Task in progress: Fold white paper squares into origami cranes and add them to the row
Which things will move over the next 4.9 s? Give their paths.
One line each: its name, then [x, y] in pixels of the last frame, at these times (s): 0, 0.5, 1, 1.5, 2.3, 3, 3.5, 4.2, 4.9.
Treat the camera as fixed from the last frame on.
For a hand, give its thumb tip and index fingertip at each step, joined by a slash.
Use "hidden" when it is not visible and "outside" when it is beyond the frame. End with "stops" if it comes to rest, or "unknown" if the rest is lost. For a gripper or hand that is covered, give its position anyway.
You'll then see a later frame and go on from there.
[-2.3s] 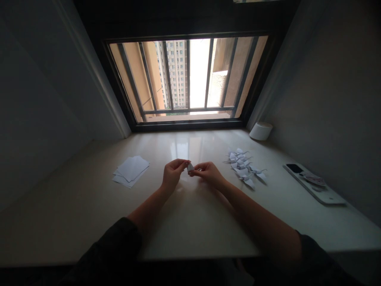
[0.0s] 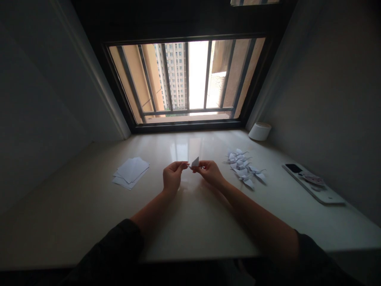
left hand: [186, 163]/[187, 163] [184, 161]/[185, 161] [191, 165]/[191, 164] [189, 165]/[190, 166] [193, 168]/[192, 164] [192, 166]/[189, 169] [189, 166]/[189, 172] [189, 163]/[188, 173] [187, 162]/[188, 172]
right hand: [192, 168]/[192, 170] [193, 165]/[192, 165] [194, 162]/[192, 165] [197, 160]/[195, 161] [192, 166]/[191, 167] [195, 163]/[194, 167] [192, 166]/[193, 171] [196, 163]/[197, 171] [198, 161]/[197, 170]

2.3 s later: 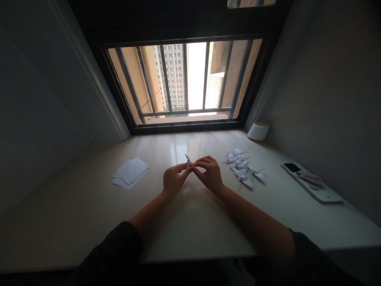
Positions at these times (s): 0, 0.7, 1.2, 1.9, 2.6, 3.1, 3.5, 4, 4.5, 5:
left hand: [193, 169]/[192, 165] [191, 167]/[189, 170] [189, 167]/[189, 173] [188, 164]/[188, 173] [187, 162]/[187, 173] [186, 162]/[187, 172] [186, 162]/[188, 172] [186, 161]/[195, 171] [188, 164]/[191, 161] [190, 165]/[192, 162]
right hand: [191, 167]/[191, 167] [194, 163]/[193, 168] [192, 166]/[193, 172] [195, 164]/[197, 172] [197, 162]/[196, 171] [197, 162]/[196, 171] [197, 161]/[194, 168] [199, 163]/[193, 157] [196, 164]/[193, 156] [196, 165]/[192, 159]

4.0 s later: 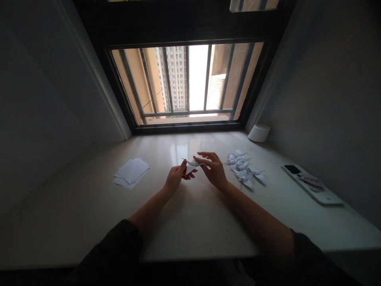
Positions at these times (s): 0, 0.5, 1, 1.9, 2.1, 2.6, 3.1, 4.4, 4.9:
white origami crane: [192, 166] [194, 168] [195, 169] [198, 171] [198, 171] [190, 166] stops
left hand: [187, 161]/[195, 171] [189, 164]/[192, 161] [191, 166]/[193, 162] [195, 169]/[197, 166] [195, 170]/[197, 166] [186, 163]/[186, 159] [188, 164]/[189, 161] [190, 168]/[189, 162] [190, 168]/[189, 162]
right hand: [200, 163]/[194, 157] [197, 165]/[194, 156] [197, 166]/[193, 159] [202, 167]/[201, 171] [202, 167]/[202, 173] [193, 166]/[190, 175] [190, 170]/[190, 174] [190, 171]/[191, 175] [190, 176]/[191, 173]

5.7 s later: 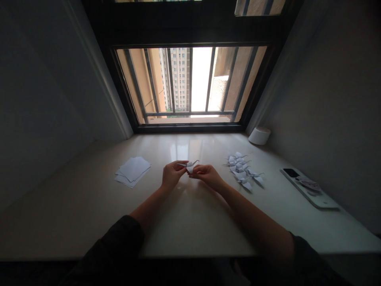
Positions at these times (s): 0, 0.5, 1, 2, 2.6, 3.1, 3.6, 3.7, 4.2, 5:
white origami crane: [190, 167] [191, 169] [193, 170] [230, 160] [227, 161] stops
white paper square: [134, 168] [134, 168] [134, 168] [134, 168] [134, 168] [134, 168] [136, 166] [136, 166] [138, 166] [186, 158]
left hand: [190, 167]/[189, 162] [191, 169]/[190, 164] [191, 170]/[192, 165] [195, 174]/[195, 167] [194, 173]/[195, 167] [175, 156]/[176, 154] [144, 174]/[137, 167] [145, 175]/[137, 169] [144, 174]/[137, 167] [189, 163]/[187, 158]
right hand: [191, 177]/[190, 174] [200, 166]/[199, 164] [199, 168]/[200, 168] [237, 157]/[237, 157] [241, 150]/[241, 149] [182, 176]/[180, 174] [184, 177]/[182, 176] [185, 177]/[182, 176] [184, 177]/[182, 176] [191, 163]/[195, 160]

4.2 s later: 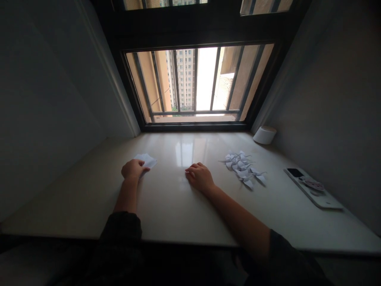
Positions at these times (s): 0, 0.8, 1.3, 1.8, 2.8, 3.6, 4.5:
white paper square: [145, 161] [189, 155] [186, 155] [191, 158] stops
left hand: [150, 169]/[144, 163] [192, 160]/[191, 155] [188, 158]/[188, 156] [192, 160]/[195, 162] [185, 156]/[184, 154] stops
right hand: [187, 173]/[185, 172] [194, 160]/[198, 157] [190, 164]/[191, 163] [198, 157]/[197, 159] [192, 164]/[195, 153] stops

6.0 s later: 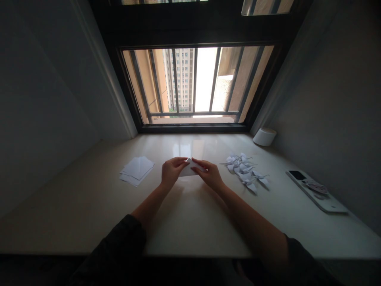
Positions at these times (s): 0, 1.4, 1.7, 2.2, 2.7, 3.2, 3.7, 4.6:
white paper square: [189, 168] [194, 163] [190, 162] [191, 162] [194, 159] [194, 162] [194, 162] [190, 163]
left hand: [189, 163]/[188, 159] [187, 160]/[183, 155] [184, 159]/[180, 154] [183, 158]/[178, 152] [194, 166]/[194, 167] [196, 170]/[196, 171] [195, 170]/[195, 170] [187, 167]/[182, 169]
right hand: [193, 168]/[193, 158] [191, 164]/[192, 168] [192, 165]/[192, 169] [193, 165]/[196, 171] [197, 163]/[199, 170] [204, 157]/[205, 162] [208, 155]/[211, 164] [193, 168]/[195, 161]

